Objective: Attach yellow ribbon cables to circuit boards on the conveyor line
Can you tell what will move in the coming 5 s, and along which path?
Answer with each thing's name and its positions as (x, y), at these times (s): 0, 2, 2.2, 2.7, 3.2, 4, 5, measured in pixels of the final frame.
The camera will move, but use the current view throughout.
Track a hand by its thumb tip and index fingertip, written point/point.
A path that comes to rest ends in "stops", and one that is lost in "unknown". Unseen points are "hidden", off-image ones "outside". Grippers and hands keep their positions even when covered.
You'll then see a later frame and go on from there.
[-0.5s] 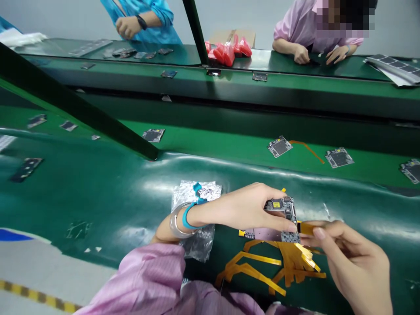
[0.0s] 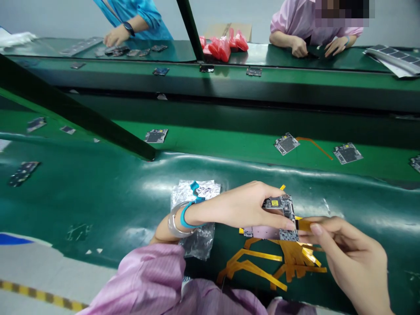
grey circuit board: (276, 218) (228, 145) stops
yellow ribbon cable: (308, 226) (260, 135) stops
grey circuit board: (156, 136) (186, 137) (188, 139) (199, 131) (276, 211) (265, 216) (260, 211)
yellow ribbon cable: hidden hidden hidden (285, 218) (318, 218) (300, 225) (294, 223)
left hand: (300, 232)/(282, 224) (192, 142)/(191, 133) (191, 149)/(188, 134) (204, 132)/(199, 130) (286, 219)/(272, 215) (291, 228)/(280, 215) (287, 217)/(264, 206)
right hand: (309, 227)/(311, 240) (278, 222)/(274, 219) (268, 222)/(265, 221) (273, 214)/(272, 217) (298, 215)/(301, 214) (295, 227)/(296, 240) (297, 216)/(283, 220)

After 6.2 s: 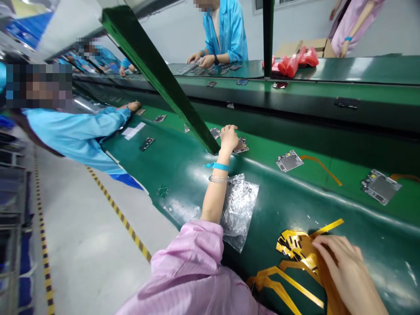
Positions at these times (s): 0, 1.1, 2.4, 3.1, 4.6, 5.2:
grey circuit board: (215, 133) hidden (248, 138) (341, 233) (324, 245) (321, 246)
yellow ribbon cable: hidden hidden (322, 242) (379, 257) (366, 297) (351, 280)
right hand: (317, 247)/(314, 247) (309, 252)/(306, 243) (320, 245)/(311, 241) (359, 244)/(361, 243) (355, 269)/(354, 302) (349, 276)/(352, 300)

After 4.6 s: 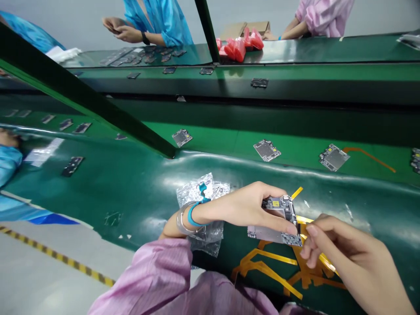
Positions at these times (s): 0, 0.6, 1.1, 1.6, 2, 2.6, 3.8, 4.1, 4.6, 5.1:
grey circuit board: (277, 220) (277, 221) (276, 220) (274, 222) (274, 218) (271, 209) (270, 221) (268, 218) (221, 146) (216, 131)
yellow ribbon cable: (316, 249) (306, 239) (304, 238) (303, 236) (303, 231) (311, 223) (312, 249) (311, 248) (268, 138) (237, 125)
left hand: (301, 240)/(286, 224) (301, 244)/(291, 230) (300, 241)/(288, 230) (297, 242)/(284, 229) (299, 238)/(290, 226) (301, 224)/(280, 213) (295, 226)/(285, 223) (293, 221)/(282, 218) (240, 135)/(238, 138) (217, 122)/(212, 116)
right hand: (306, 229)/(310, 256) (304, 236)/(309, 254) (299, 236)/(297, 243) (295, 234)/(297, 245) (295, 229)/(297, 240) (300, 222)/(293, 229) (289, 226)/(293, 239) (286, 222)/(287, 233) (311, 196)/(308, 184) (282, 213)/(284, 218)

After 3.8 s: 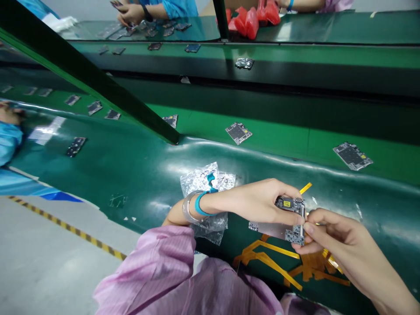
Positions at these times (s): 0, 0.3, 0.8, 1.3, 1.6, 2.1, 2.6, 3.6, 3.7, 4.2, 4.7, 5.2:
grey circuit board: (282, 219) (281, 216) hidden (224, 116) (242, 115) stops
yellow ribbon cable: (325, 250) (324, 249) hidden (255, 107) (373, 117) stops
grey circuit board: (238, 133) (238, 133) (238, 133) (238, 133) (238, 133) (293, 141) hidden (381, 237) hidden (364, 229) (358, 228) (313, 224)
yellow ribbon cable: hidden hidden hidden hidden (304, 209) (370, 214) (371, 204) (370, 216) (370, 217) (366, 213) (359, 215) (346, 229)
left hand: (309, 226)/(297, 221) (306, 220)/(293, 215) (251, 123)/(247, 126) (224, 108)/(219, 101) (254, 134)/(264, 118) (265, 147)/(274, 135) (296, 146)/(292, 146) (333, 217)/(313, 214) (330, 212)/(312, 212) (327, 214)/(309, 213) (327, 208)/(305, 207) (342, 240)/(316, 221)
right hand: (300, 225)/(303, 237) (297, 220)/(295, 230) (324, 194)/(321, 181) (287, 207)/(289, 213) (295, 204)/(294, 210) (352, 200)/(348, 191) (348, 198)/(344, 192) (346, 209)/(338, 207) (346, 210)/(339, 208) (340, 207)/(335, 204) (335, 208)/(333, 206) (345, 226)/(336, 236)

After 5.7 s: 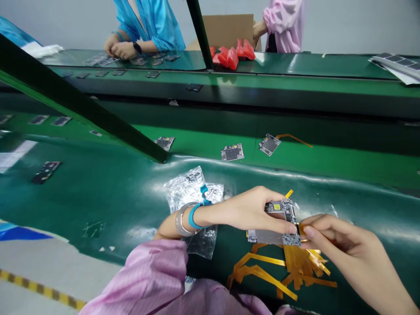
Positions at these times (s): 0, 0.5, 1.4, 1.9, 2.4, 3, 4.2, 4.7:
grey circuit board: (276, 223) (274, 221) (269, 212) (316, 194) (407, 158) stops
yellow ribbon cable: (307, 231) (306, 231) (302, 217) hidden hidden hidden outside outside
grey circuit board: (164, 143) (164, 143) (164, 143) (164, 143) (183, 145) (156, 140) (282, 219) (284, 216)
yellow ribbon cable: hidden hidden hidden hidden hidden (274, 213) (322, 226) (345, 245)
left hand: (304, 237)/(288, 228) (301, 234)/(286, 226) (299, 205)/(271, 212) (215, 141)/(215, 134) (201, 142)/(197, 137) (228, 135)/(222, 133) (292, 224)/(279, 222) (298, 216)/(284, 211)
right hand: (303, 233)/(301, 243) (297, 228)/(298, 239) (288, 219)/(282, 221) unknown

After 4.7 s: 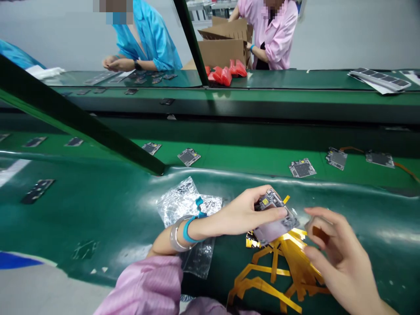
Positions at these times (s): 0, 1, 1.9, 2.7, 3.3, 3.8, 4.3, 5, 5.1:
grey circuit board: (274, 216) (267, 230) (260, 212) (272, 161) stops
yellow ribbon cable: (320, 234) (296, 233) (266, 212) (291, 157) (301, 168) stops
grey circuit board: (151, 149) (151, 149) (151, 149) (181, 152) (187, 141) (212, 186) (254, 223) (255, 215) (252, 210)
yellow ribbon cable: hidden hidden hidden hidden (277, 220) (275, 219) (299, 222) (301, 227) (304, 222)
left hand: (292, 218)/(279, 215) (290, 240)/(277, 235) (281, 200)/(262, 211) (191, 152)/(189, 144) (191, 142)/(187, 137) (254, 172)/(247, 167) (271, 219)/(258, 213) (274, 207)/(268, 207) (279, 205)/(269, 202)
right hand: (305, 239)/(302, 219) (295, 240)/(295, 253) (275, 214)/(270, 216) (293, 163)/(294, 161) (268, 218)/(272, 223) (267, 216)/(267, 222) (288, 218)/(289, 217) (290, 224)/(288, 219) (291, 229)/(292, 217)

